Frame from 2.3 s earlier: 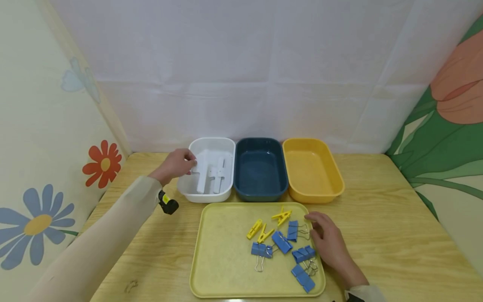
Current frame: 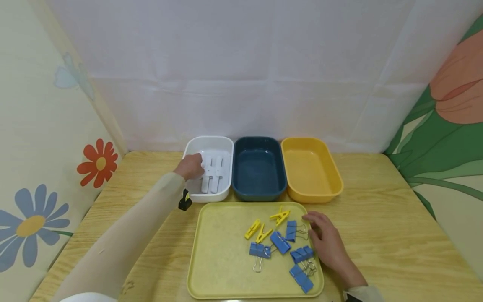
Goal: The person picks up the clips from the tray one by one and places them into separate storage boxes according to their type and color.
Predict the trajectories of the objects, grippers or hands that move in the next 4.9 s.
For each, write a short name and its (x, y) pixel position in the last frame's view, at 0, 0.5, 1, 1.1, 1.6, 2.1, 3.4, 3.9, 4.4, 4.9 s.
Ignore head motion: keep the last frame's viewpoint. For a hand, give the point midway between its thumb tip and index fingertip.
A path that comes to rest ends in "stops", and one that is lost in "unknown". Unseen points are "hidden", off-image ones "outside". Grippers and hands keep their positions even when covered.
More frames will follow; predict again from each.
left hand: (192, 167) (192, 164) (192, 163) (192, 163) (193, 166) (189, 177) (187, 211) (189, 219) (191, 224) (190, 225)
right hand: (298, 224) (298, 224) (298, 224) (298, 224) (300, 220) (298, 214) (290, 221) (290, 222) (292, 219) (291, 213)

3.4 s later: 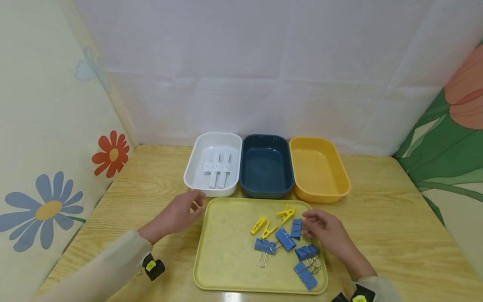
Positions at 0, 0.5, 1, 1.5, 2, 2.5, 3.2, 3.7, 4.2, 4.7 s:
blue binder clip: (297, 229) (296, 229) (295, 226) (293, 221) (292, 207) (289, 193) (280, 182) (272, 178) (265, 175) (258, 176)
left hand: (195, 205) (197, 213) (198, 217) stops
right hand: (296, 219) (296, 220) (298, 218) (297, 212) (297, 198) (293, 185) (285, 175) (275, 171) (266, 169) (258, 169)

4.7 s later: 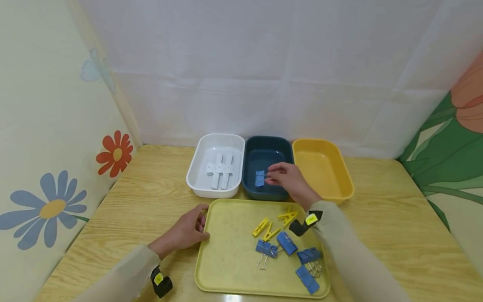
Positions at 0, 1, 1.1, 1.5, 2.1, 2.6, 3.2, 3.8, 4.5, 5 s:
blue binder clip: (260, 178) (253, 182) stops
right hand: (261, 171) (250, 175) (250, 175) (249, 175) (254, 170) (257, 168) (253, 171) (254, 179) (259, 198) (267, 220)

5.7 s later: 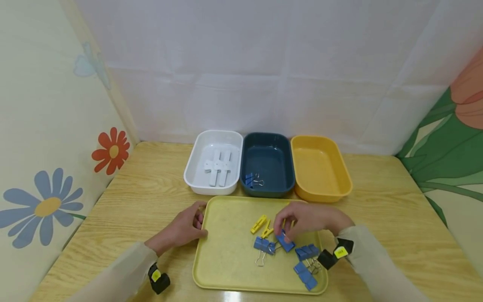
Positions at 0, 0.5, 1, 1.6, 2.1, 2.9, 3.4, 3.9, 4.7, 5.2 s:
blue binder clip: (285, 241) (282, 240) (278, 246) (270, 238) (272, 235) (268, 223) (266, 212) (263, 201) (258, 184) (256, 175)
right hand: (272, 238) (270, 234) (264, 229) (266, 225) (268, 222) (268, 211) (267, 201) (265, 191) (263, 178) (259, 169)

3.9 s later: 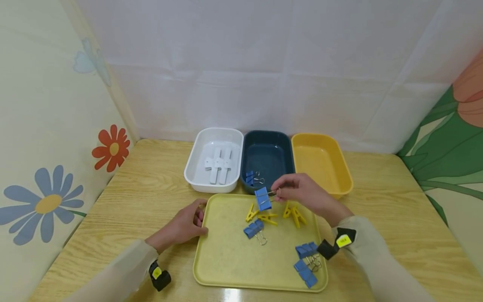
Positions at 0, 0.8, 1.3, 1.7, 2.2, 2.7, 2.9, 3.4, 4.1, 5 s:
blue binder clip: (263, 200) (259, 182) (256, 173) (253, 170) (251, 166) stops
right hand: (266, 190) (263, 176) (259, 167) (255, 164) (251, 160) stops

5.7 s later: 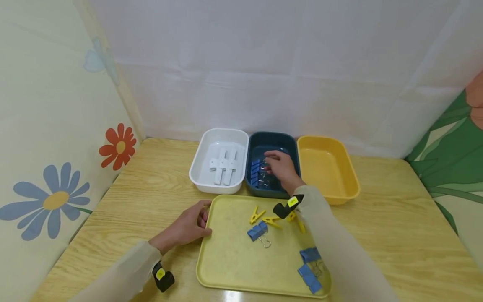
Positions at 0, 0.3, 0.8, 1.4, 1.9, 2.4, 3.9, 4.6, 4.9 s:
right hand: (257, 155) (259, 156) (259, 158) (258, 162) (258, 167) (259, 175) (251, 225) (249, 227) (250, 223)

